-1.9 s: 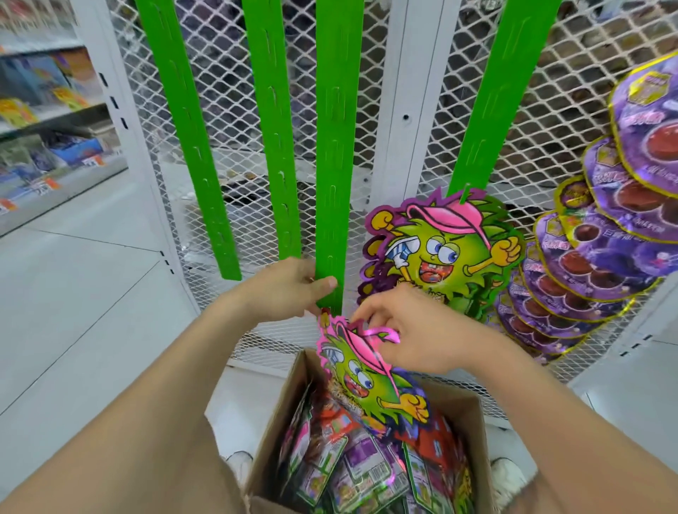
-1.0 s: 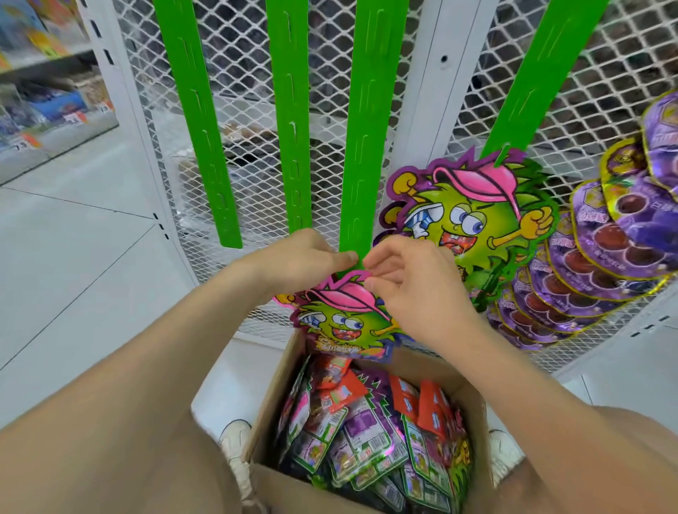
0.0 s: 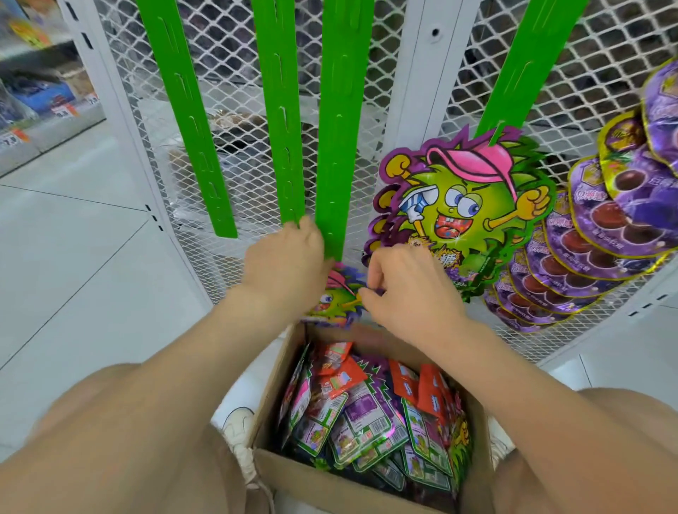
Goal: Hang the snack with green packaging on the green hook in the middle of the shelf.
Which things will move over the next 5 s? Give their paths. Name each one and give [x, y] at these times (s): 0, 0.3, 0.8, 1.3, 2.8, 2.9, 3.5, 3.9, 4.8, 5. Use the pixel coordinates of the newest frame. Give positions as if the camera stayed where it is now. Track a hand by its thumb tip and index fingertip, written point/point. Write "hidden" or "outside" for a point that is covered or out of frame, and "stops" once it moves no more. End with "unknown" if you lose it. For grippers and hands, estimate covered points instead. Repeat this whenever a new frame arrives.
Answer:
pink and blue cartoon candy pouch: hidden hidden hidden [373, 352] [367, 273] [367, 272] [367, 282] [368, 281] [364, 257] [364, 257]
green plastic hanging strip: [340, 111] [340, 111] [340, 111] [340, 111] [370, 86] [375, 85] [365, 90] [369, 91] [347, 104] [347, 104]
left hand: [331, 254]/[305, 242] [309, 332]/[304, 311] [302, 373]/[302, 366] [336, 309]/[322, 312] [367, 201]/[355, 217] [369, 206]/[353, 237] [363, 218]/[342, 245] [375, 217]/[349, 250] [324, 277]/[328, 255] [328, 358]/[329, 333]
right hand: [363, 287]/[373, 287] [375, 338]/[387, 323] [377, 357]/[382, 348] [401, 342]/[422, 325] [377, 227]/[379, 217] [379, 227]/[379, 218] [385, 239]/[384, 231] [384, 231]/[380, 222] [379, 326]/[389, 323] [396, 347]/[420, 344]

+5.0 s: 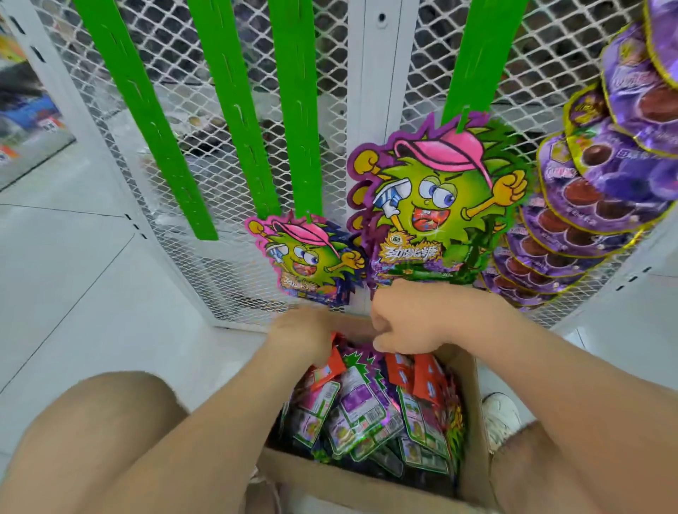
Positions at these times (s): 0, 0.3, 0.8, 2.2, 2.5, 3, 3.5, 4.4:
pink and blue cartoon candy pouch: hidden hidden [346, 357] [331, 255] [313, 255] [314, 255] [311, 257] [315, 234]
green plastic hanging strip: [299, 95] [299, 95] [299, 95] [307, 53] [311, 56] [307, 66] [308, 99] [308, 99]
left hand: [315, 354]/[316, 329] [298, 377]/[298, 372] [306, 312]/[321, 314] [313, 167]/[315, 198] [316, 176]/[320, 212] [319, 188]/[313, 221] [304, 209]/[284, 171] [326, 376]/[331, 374]
right hand: [377, 339]/[400, 335] [378, 343]/[403, 340] [392, 340]/[393, 305] [335, 213]/[353, 231] [333, 194]/[352, 228] [330, 194]/[351, 230] [338, 218]/[358, 218] [412, 338]/[413, 330]

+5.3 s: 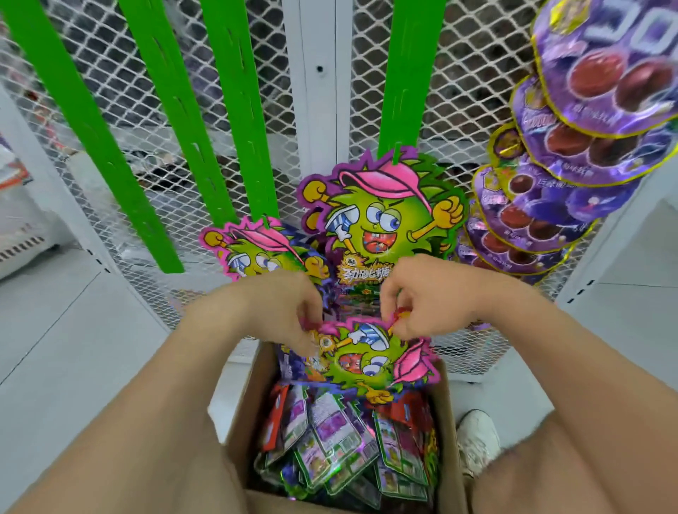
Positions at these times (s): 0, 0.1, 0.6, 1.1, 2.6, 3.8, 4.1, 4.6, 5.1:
pink and blue cartoon candy pouch: [358, 360] [350, 347] [336, 254] [285, 257] [268, 294] [285, 243] [279, 254] [281, 273] [282, 274]
green plastic hanging strip: [242, 106] [242, 106] [240, 79] [258, 82] [250, 92] [255, 75] [257, 79] [269, 78] [259, 80]
left hand: [316, 352]/[317, 326] [343, 340]/[337, 315] [268, 206]/[239, 181] [254, 161]/[260, 205] [245, 159]/[235, 217] [258, 158]/[252, 201] [262, 163]/[254, 204] [270, 184]/[264, 187] [269, 185]/[253, 197]
right hand: [399, 327]/[393, 326] [366, 306]/[375, 306] [368, 214]/[375, 209] [290, 190]/[293, 177] [287, 251]/[300, 239] [292, 174]/[299, 161] [291, 182]/[295, 168] [281, 192]/[292, 184] [290, 212]/[295, 205]

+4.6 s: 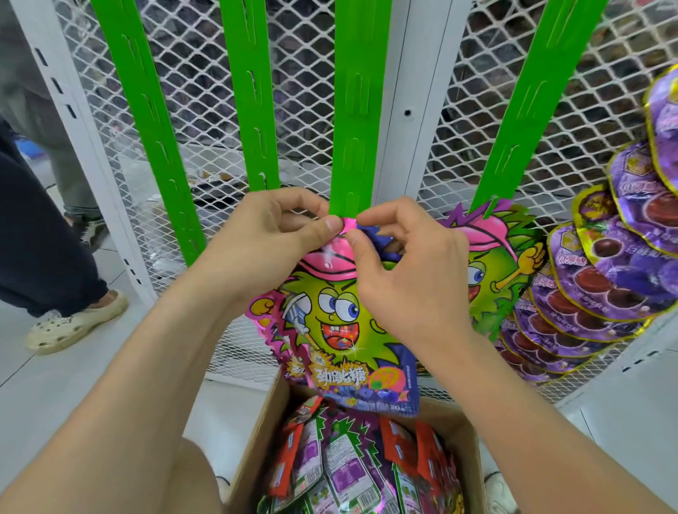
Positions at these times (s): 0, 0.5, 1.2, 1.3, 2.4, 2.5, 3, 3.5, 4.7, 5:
pink and blue cartoon candy pouch: [341, 316] [341, 316] [340, 311] [340, 313] [306, 276] stops
green and purple cartoon candy pouch: hidden hidden hidden hidden [369, 491] [369, 491] [374, 492] [426, 376] [502, 210] [500, 274]
green plastic hanging strip: [357, 117] [347, 118] [344, 122] [345, 124] [356, 37] stops
left hand: [340, 221]/[332, 224] [338, 221]/[322, 233] [338, 214]/[319, 232] [338, 215]/[321, 232] [365, 505]/[355, 474] outside/[368, 479] [361, 431]/[365, 436] [338, 324]/[359, 313] [453, 140]/[426, 98] [471, 146]/[480, 125]
right hand: [352, 231]/[365, 225] [356, 252]/[364, 246] [360, 230]/[368, 226] [360, 231]/[369, 225] [424, 419]/[451, 425] [425, 416]/[451, 416] [441, 409]/[466, 411] [509, 392]/[504, 404] [587, 150]/[581, 161] [518, 184]/[538, 165]

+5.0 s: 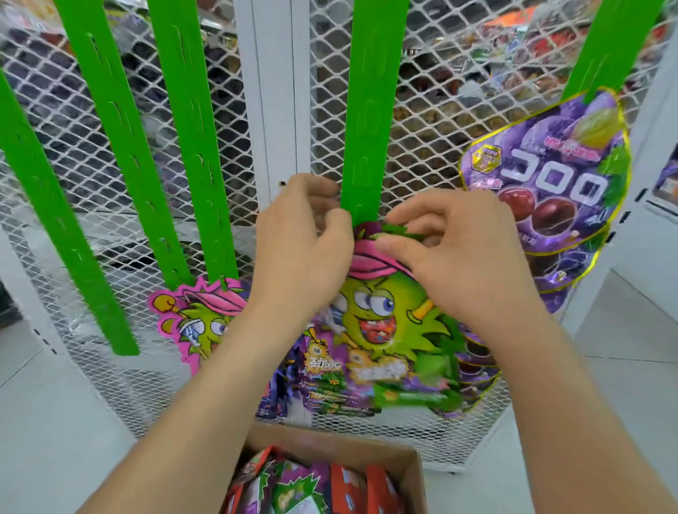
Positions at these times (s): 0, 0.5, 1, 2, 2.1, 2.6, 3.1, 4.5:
green and purple cartoon candy pouch: [376, 318] [372, 311] [366, 303] [347, 285] stops
green and purple cartoon candy pouch: hidden hidden hidden outside outside outside [338, 452] [363, 241]
left hand: [332, 211]/[341, 192] [363, 181]/[364, 228] [359, 185]/[355, 236] outside outside/[313, 512] outside [314, 389]/[295, 399] [371, 124]/[387, 175]
right hand: [372, 241]/[386, 224] [394, 197]/[401, 189] [392, 215]/[415, 223] [369, 429]/[385, 434] [366, 431]/[383, 437] [355, 435]/[376, 440] [400, 463]/[417, 427] [410, 156]/[406, 140]

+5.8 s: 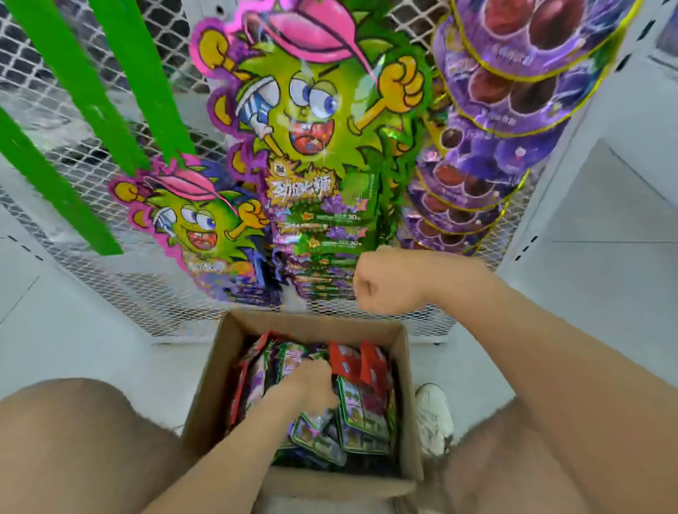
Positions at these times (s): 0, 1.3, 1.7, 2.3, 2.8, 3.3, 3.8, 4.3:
pink and blue cartoon candy pouch: hidden [322, 345] [228, 279] [175, 200] [161, 211] [172, 200] stops
green plastic hanging strip: [150, 74] [150, 74] [150, 74] outside outside outside stops
left hand: [333, 399]/[315, 397] [271, 308]/[259, 278] [208, 215]/[187, 212] [109, 67]/[161, 130] [127, 92]/[151, 133] [132, 187]/[115, 195] [243, 375]/[240, 349] [240, 380]/[250, 371]
right hand: [371, 292]/[386, 297] [326, 319]/[336, 306] [225, 239]/[245, 237] [172, 113]/[198, 144] [167, 126]/[198, 165] [198, 175]/[198, 155] [275, 309]/[279, 310] [296, 307]/[299, 309]

